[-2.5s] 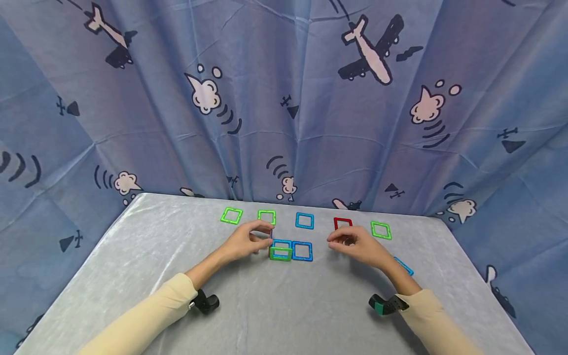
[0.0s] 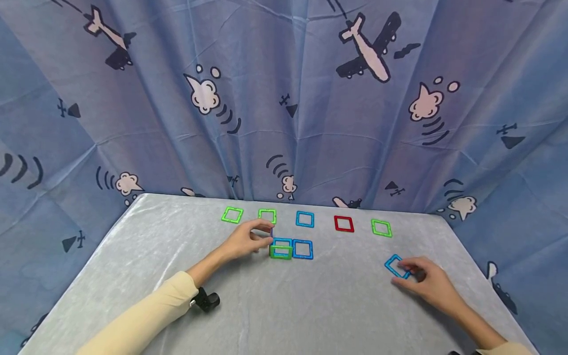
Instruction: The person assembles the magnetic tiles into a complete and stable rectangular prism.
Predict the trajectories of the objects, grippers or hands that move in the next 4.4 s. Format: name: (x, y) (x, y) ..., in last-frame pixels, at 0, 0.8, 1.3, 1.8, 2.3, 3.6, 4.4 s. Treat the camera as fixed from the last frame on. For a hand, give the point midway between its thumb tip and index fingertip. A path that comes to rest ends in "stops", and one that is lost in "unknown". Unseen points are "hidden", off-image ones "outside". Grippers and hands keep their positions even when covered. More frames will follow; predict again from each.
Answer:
blue square magnetic tile: (399, 266) (396, 264) (390, 261) (376, 246) (359, 239) (322, 246) (312, 251)
right hand: (403, 271) (401, 271) (399, 266) (387, 252) (372, 243) (337, 244) (327, 245)

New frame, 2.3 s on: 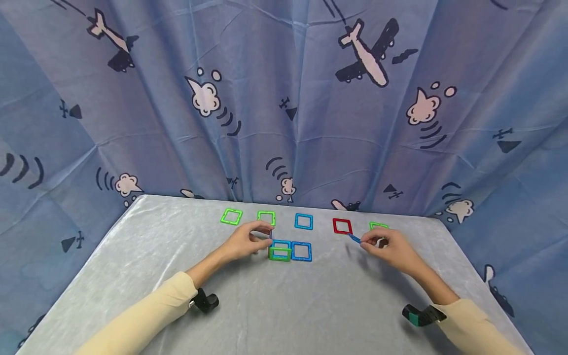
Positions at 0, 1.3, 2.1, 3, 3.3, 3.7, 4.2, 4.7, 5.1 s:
blue square magnetic tile: (358, 241) (321, 247) (311, 252) (305, 256) stops
right hand: (370, 245) (336, 246) (326, 247) (317, 250) (314, 251) stops

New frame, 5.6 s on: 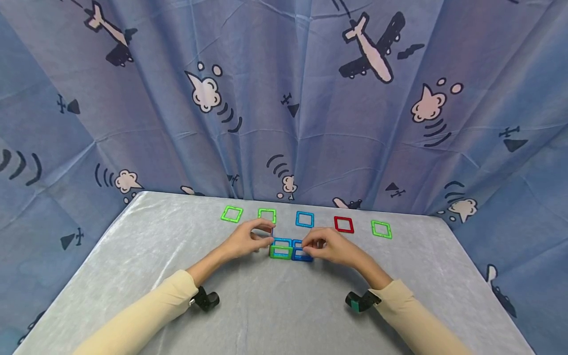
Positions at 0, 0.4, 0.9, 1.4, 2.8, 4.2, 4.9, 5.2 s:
blue square magnetic tile: (302, 254) (302, 254) (303, 255) (303, 255) (297, 267) (284, 264) stops
left hand: (284, 233) (283, 233) (283, 232) (281, 234) (281, 238) (288, 244) (295, 259) (291, 258)
right hand: (311, 250) (312, 249) (319, 242) (318, 243) (323, 265) (322, 246) (311, 232) (315, 234)

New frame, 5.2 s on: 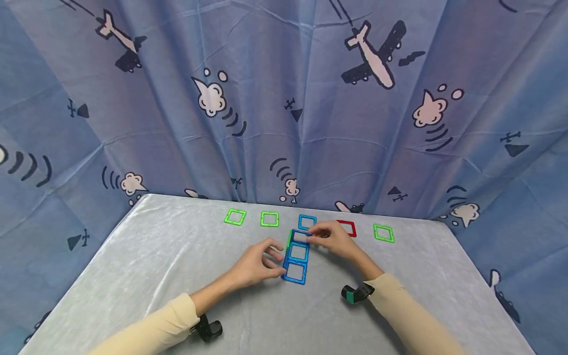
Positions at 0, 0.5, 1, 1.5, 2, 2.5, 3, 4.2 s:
blue square magnetic tile: (286, 264) (286, 250) (291, 244) stops
left hand: (294, 261) (288, 250) (292, 240) (296, 239) (296, 239) (284, 239) (258, 236) (242, 221)
right hand: (317, 237) (331, 252) (335, 264) stops

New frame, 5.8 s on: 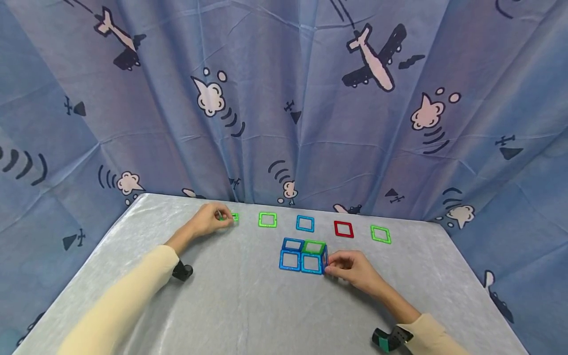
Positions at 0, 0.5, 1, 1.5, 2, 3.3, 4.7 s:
green square magnetic tile: (227, 218) (228, 218) (235, 225) (248, 236) (257, 245) (296, 265) (314, 273)
left hand: (242, 221) (240, 214) (247, 220) (259, 230) (269, 239) (309, 260) (329, 267)

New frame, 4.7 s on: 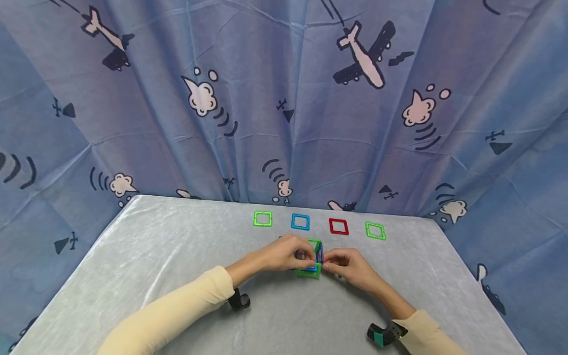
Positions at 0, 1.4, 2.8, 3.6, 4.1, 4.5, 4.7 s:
left hand: (323, 264) (323, 265) (302, 249) (266, 232) (267, 224) (268, 222) (272, 224)

